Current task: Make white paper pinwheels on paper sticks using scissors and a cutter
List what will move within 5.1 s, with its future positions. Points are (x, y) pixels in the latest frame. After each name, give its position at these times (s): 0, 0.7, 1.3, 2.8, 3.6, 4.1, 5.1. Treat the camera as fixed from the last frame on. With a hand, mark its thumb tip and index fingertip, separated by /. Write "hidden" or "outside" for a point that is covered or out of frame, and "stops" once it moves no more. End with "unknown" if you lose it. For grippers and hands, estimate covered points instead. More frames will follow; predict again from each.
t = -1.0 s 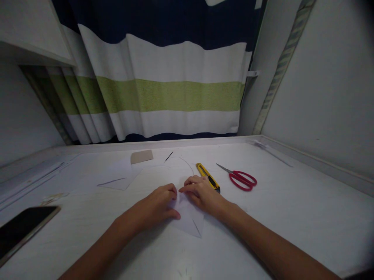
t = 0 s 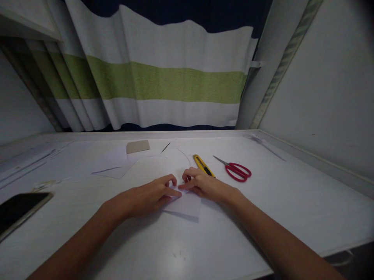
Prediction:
white paper pinwheel: (183, 200) (190, 196) (189, 190) (184, 194) (185, 195) (184, 194) (179, 195)
left hand: (172, 197)/(184, 201) (182, 210)/(188, 200) (191, 206)/(188, 196) (176, 203)/(185, 196) (175, 198)/(183, 198) (171, 197)/(183, 196) (165, 199)/(183, 194)
right hand: (187, 190)/(179, 194) (200, 165)/(195, 167) (194, 180)/(198, 178) (188, 190)/(184, 191) (189, 188)/(185, 187) (210, 207)/(200, 196) (189, 189)/(179, 190)

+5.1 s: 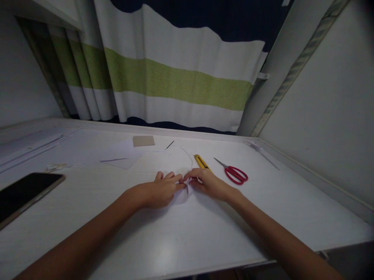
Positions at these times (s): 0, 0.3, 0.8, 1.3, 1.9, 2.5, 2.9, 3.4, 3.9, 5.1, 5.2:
white paper pinwheel: (183, 189) (184, 189) (183, 189) (182, 188) (183, 188) (182, 188) (183, 187) (188, 187) (188, 186) (192, 186) (192, 187)
left hand: (171, 192)/(187, 189) (172, 191)/(189, 191) (172, 191)/(190, 191) (175, 189)/(186, 192) (169, 195)/(186, 189) (175, 198)/(182, 188) (177, 194)/(178, 186) (182, 193)/(188, 196) (186, 191)/(186, 194) (192, 183)/(192, 185) (192, 183)/(192, 185)
right hand: (193, 184)/(184, 184) (191, 183)/(186, 179) (188, 184)/(184, 178) (189, 185)/(185, 186) (188, 185)/(186, 187) (189, 184)/(187, 187) (190, 184)/(188, 186) (192, 182)/(191, 186) (193, 182)/(192, 187) (195, 181)/(193, 183) (195, 180)/(194, 183)

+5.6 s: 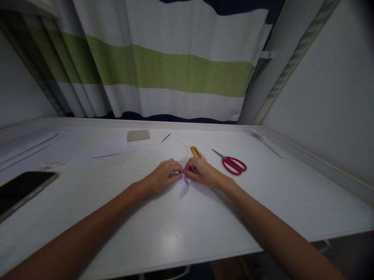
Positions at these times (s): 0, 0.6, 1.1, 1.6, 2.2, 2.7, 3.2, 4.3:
yellow utility knife: (198, 155) (198, 155) (198, 155) (198, 155) (198, 155) (198, 155) (198, 156) (207, 143)
left hand: (184, 176)/(185, 175) (183, 174)/(183, 176) (183, 177)/(185, 180) (183, 179)/(184, 181) (182, 173)/(182, 182) (183, 181)/(186, 185) (185, 186)/(187, 184) (188, 193)/(189, 190)
right hand: (185, 173)/(186, 175) (187, 173)/(188, 175) (188, 174)/(187, 175) (193, 167)/(190, 169) (189, 177)/(186, 181) (192, 174)/(188, 178) (199, 164)/(204, 161) (210, 141)/(205, 148)

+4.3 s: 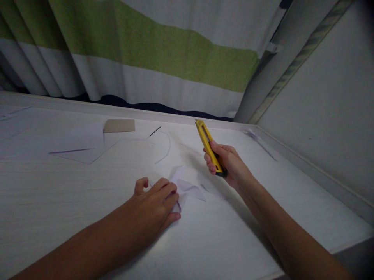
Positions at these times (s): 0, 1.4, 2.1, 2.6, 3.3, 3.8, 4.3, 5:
yellow utility knife: (211, 148) (221, 182) (223, 183) (222, 184) (223, 196) (225, 199) stops
left hand: (178, 210)/(179, 203) (175, 223)/(180, 201) (176, 215)/(180, 201) (174, 212)/(181, 200) (176, 212)/(178, 198) (173, 205)/(177, 199) stops
right hand: (211, 142)/(204, 150) (197, 181)/(189, 179) (191, 183)/(183, 177) (189, 187)/(182, 181) (190, 193)/(182, 186) (191, 194)/(183, 187) stops

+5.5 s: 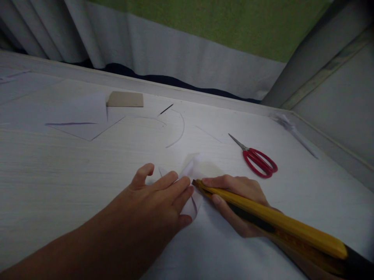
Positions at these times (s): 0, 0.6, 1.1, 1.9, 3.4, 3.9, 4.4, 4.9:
yellow utility knife: (276, 224) (283, 160) (222, 146) (222, 146) (224, 146) (223, 146) (223, 147) (231, 149)
left hand: (189, 207)/(194, 197) (189, 218)/(191, 200) (188, 223)/(195, 197) (191, 217)/(193, 197) (192, 218)/(192, 195) (190, 215)/(192, 196) (190, 214)/(193, 198) (191, 218)/(195, 198)
right hand: (215, 201)/(202, 188) (239, 151)/(229, 149) (201, 151)/(199, 168) (198, 155)/(198, 171) (202, 154)/(200, 171) (201, 155)/(199, 173) (202, 155)/(200, 173) (212, 149)/(205, 166)

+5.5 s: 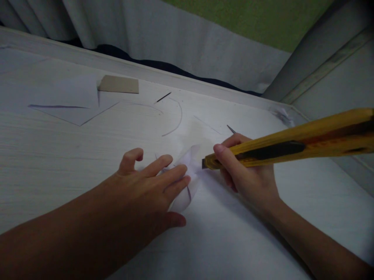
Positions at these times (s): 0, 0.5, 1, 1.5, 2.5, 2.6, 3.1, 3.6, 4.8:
yellow utility knife: (286, 146) (267, 165) (268, 176) (257, 205) (250, 235) (251, 236) (269, 178) (267, 187) (266, 180)
left hand: (184, 212)/(188, 184) (184, 207)/(186, 180) (187, 204)/(185, 180) (187, 201)/(182, 186) (188, 205)/(182, 195) (187, 207)/(181, 196) (190, 209)/(185, 188) (188, 208)/(184, 187) (191, 213)/(185, 187)
right hand: (216, 147)/(223, 157) (200, 164)/(203, 166) (198, 170)/(202, 168) (189, 176)/(196, 179) (190, 190)/(193, 195) (189, 191)/(195, 197) (202, 170)/(206, 169) (198, 174)/(204, 175) (200, 169)/(205, 167)

